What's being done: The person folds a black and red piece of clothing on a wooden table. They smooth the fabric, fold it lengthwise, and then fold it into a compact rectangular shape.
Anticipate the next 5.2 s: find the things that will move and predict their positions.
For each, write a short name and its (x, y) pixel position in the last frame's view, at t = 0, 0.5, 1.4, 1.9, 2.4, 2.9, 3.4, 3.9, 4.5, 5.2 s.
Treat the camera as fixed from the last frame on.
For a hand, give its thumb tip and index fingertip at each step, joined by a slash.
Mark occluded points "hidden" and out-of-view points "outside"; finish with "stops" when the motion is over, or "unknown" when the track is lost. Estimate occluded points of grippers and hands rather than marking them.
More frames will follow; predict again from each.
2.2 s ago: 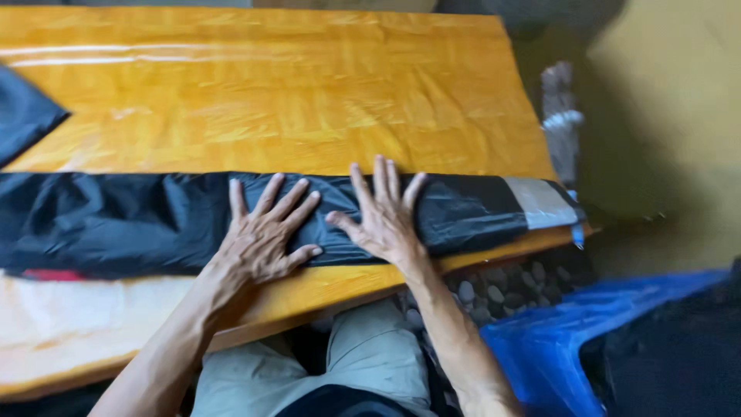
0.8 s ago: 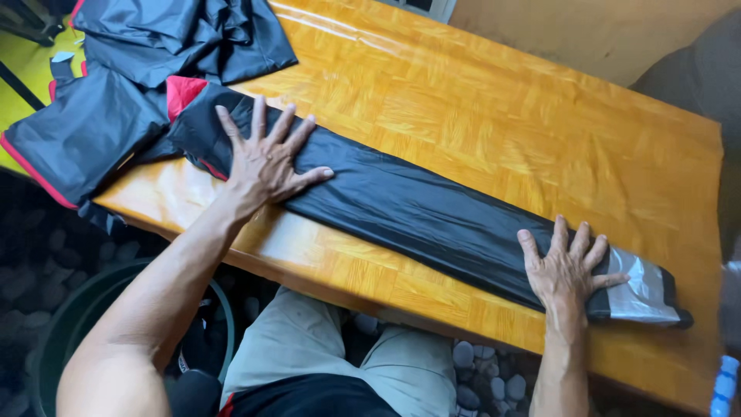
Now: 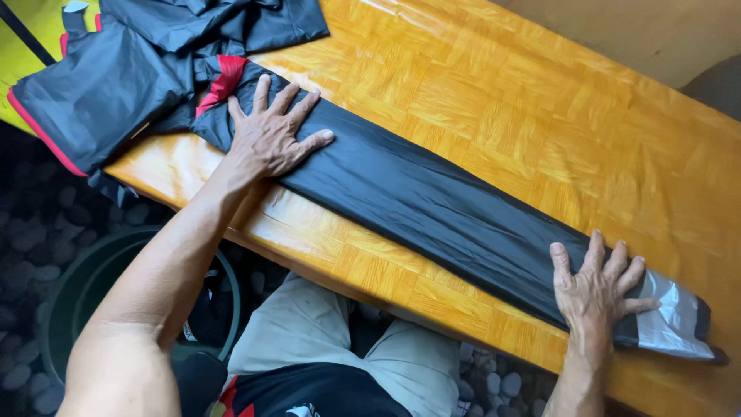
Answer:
black and red garment with a silver stripe: (434, 211) (437, 209) (436, 212) (428, 206) (421, 198) (422, 195) (431, 195) (450, 202) (442, 191) (429, 198)
left hand: (332, 132)/(319, 92) (335, 137)/(304, 78) (330, 119)/(286, 67) (353, 137)/(337, 130) (452, 205)/(466, 171) (561, 288)/(590, 244) (562, 308)/(603, 261) (559, 306)/(598, 262) (561, 309)/(600, 263) (539, 285)/(568, 232)
right hand: (557, 247)/(595, 236) (554, 249)/(596, 235) (549, 247)/(599, 234) (549, 247)/(599, 235) (558, 247)/(607, 238) (578, 255)/(618, 244) (611, 282)/(650, 261) outside (722, 360)/outside (559, 259)/(593, 233)

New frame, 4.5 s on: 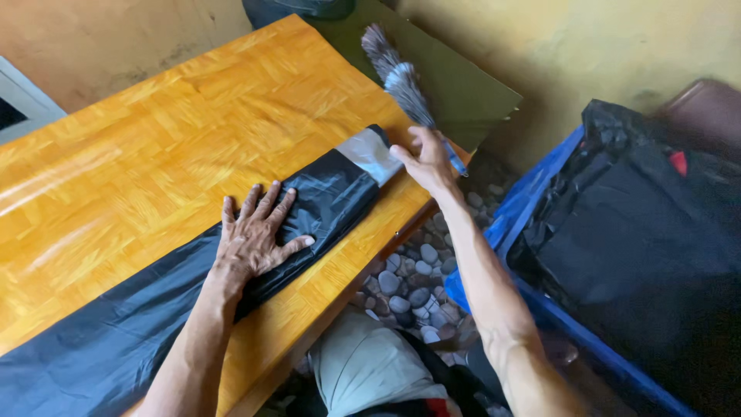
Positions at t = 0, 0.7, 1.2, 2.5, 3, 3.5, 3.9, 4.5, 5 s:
black and red garment with a silver stripe: (150, 303) (163, 311) (181, 305) (117, 363) (156, 342) (170, 326) (189, 313) (178, 313) (173, 324)
left hand: (313, 242)/(294, 192) (286, 250)/(255, 205) (74, 374)/(7, 336) (227, 314)/(204, 261) (330, 234)/(313, 217) (332, 231)/(334, 194) (332, 225)/(335, 185) (331, 229)/(341, 190) (327, 240)/(349, 192)
right hand: (394, 150)/(410, 130) (280, 219)/(273, 182) (280, 226)/(274, 183) (272, 244)/(269, 192) (299, 202)/(289, 173) (399, 227)/(409, 213) (352, 187)/(368, 186) (332, 174)/(367, 171) (346, 200)/(354, 183)

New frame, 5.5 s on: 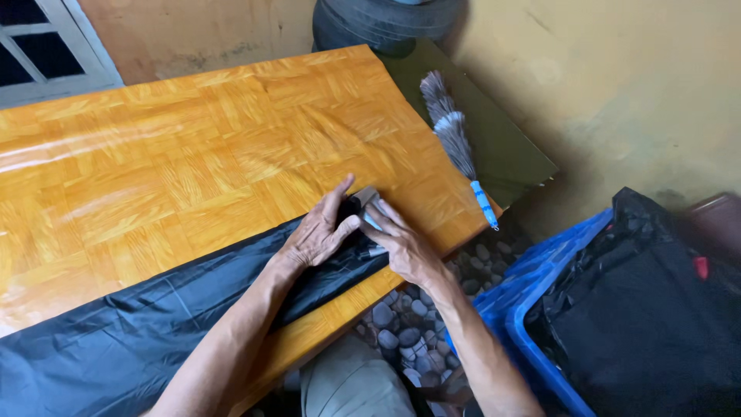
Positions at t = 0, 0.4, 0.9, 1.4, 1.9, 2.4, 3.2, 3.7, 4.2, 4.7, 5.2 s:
black and red garment with a silver stripe: (185, 307) (185, 305) (180, 305) (177, 306) (180, 310) (183, 309) (183, 310) (164, 320) (163, 319) (166, 320) (155, 316)
left hand: (360, 216)/(354, 170) (362, 222)/(363, 199) (360, 226)/(349, 180) (367, 248)/(362, 214) (367, 246)/(364, 207) (368, 250)/(363, 207) (360, 243)/(356, 204) (328, 185)/(342, 178) (339, 212)/(355, 202) (348, 212)/(337, 207) (337, 210)/(344, 196)
right hand: (392, 243)/(360, 228) (392, 243)/(357, 227) (385, 226)/(417, 197) (385, 234)/(404, 232) (371, 211)/(383, 215) (375, 220)/(393, 222) (385, 235)/(397, 234) (370, 251)/(342, 230) (375, 265)/(366, 218) (375, 260)/(346, 245) (331, 205)/(338, 182)

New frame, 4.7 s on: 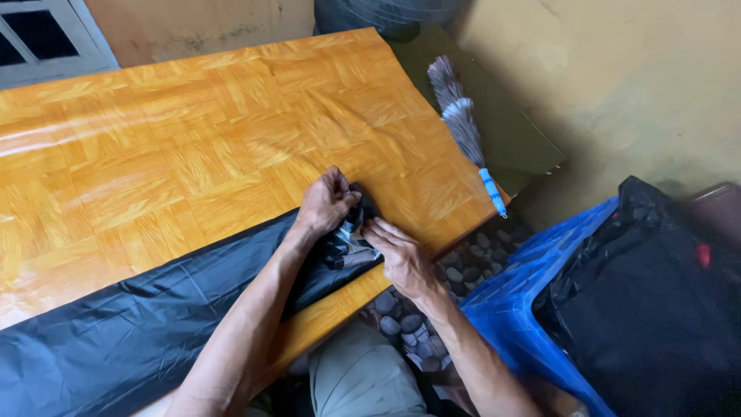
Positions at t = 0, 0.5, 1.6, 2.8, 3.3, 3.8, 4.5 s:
black and red garment with a silver stripe: (179, 303) (168, 300) (94, 357) (107, 343) (113, 345) (157, 337) (166, 332)
left hand: (359, 198)/(348, 193) (348, 196)/(355, 181) (322, 179)/(329, 157) (333, 259)/(327, 224) (328, 258)/(319, 235) (362, 230)/(350, 213) (371, 238)/(348, 218)
right hand: (388, 246)/(359, 230) (344, 190)/(349, 168) (323, 226)/(318, 207) (330, 228)/(346, 182) (357, 223)/(360, 205) (383, 191)/(388, 184) (391, 196)/(405, 176)

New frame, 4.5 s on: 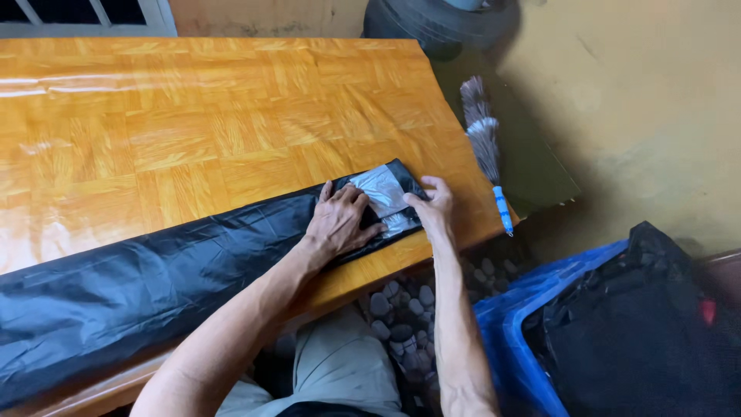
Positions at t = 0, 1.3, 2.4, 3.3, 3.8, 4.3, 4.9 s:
black and red garment with a silver stripe: (179, 276) (164, 281) (133, 292) (130, 292) (126, 297) (133, 293) (118, 311)
left hand: (382, 227)/(363, 205) (347, 189)/(355, 202) (328, 192)/(319, 167) (314, 227)/(298, 204) (309, 230)/(306, 182) (313, 233)/(306, 197) (317, 254)/(294, 201)
right hand: (408, 194)/(424, 178) (378, 225)/(384, 215) (317, 207)/(322, 179) (309, 208)/(316, 179) (310, 212)/(315, 179) (338, 212)/(348, 186) (309, 211)/(314, 182)

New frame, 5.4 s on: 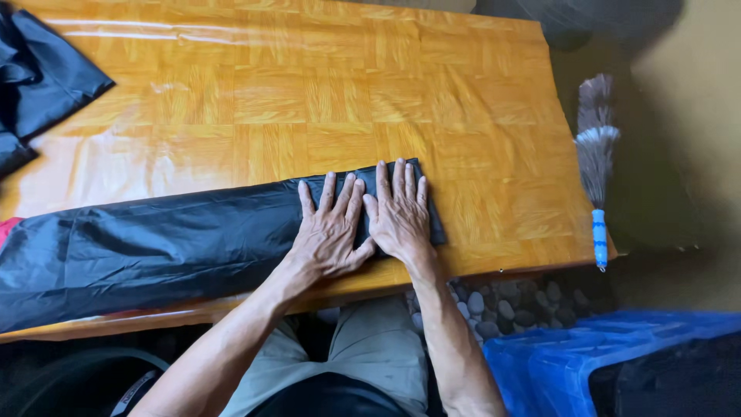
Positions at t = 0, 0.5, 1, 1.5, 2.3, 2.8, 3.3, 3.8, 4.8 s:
black and red garment with a silver stripe: (208, 243) (263, 198) (290, 199) (289, 194) (254, 200) (259, 199) (259, 198) (255, 202) (229, 201)
left hand: (373, 246)/(360, 185) (412, 217)/(394, 159) (356, 214)/(327, 162) (288, 210)/(240, 155) (394, 202)/(398, 170) (394, 199)/(407, 155) (401, 199)/(408, 163) (401, 205)/(404, 165) (378, 222)/(380, 175)
right hand: (366, 198)/(381, 164) (404, 169)/(415, 144) (402, 171)/(414, 146) (409, 170)/(421, 143) (403, 169)/(414, 140) (399, 170)/(410, 142) (416, 160)/(441, 144) (421, 166)/(457, 148) (357, 131)/(351, 134)

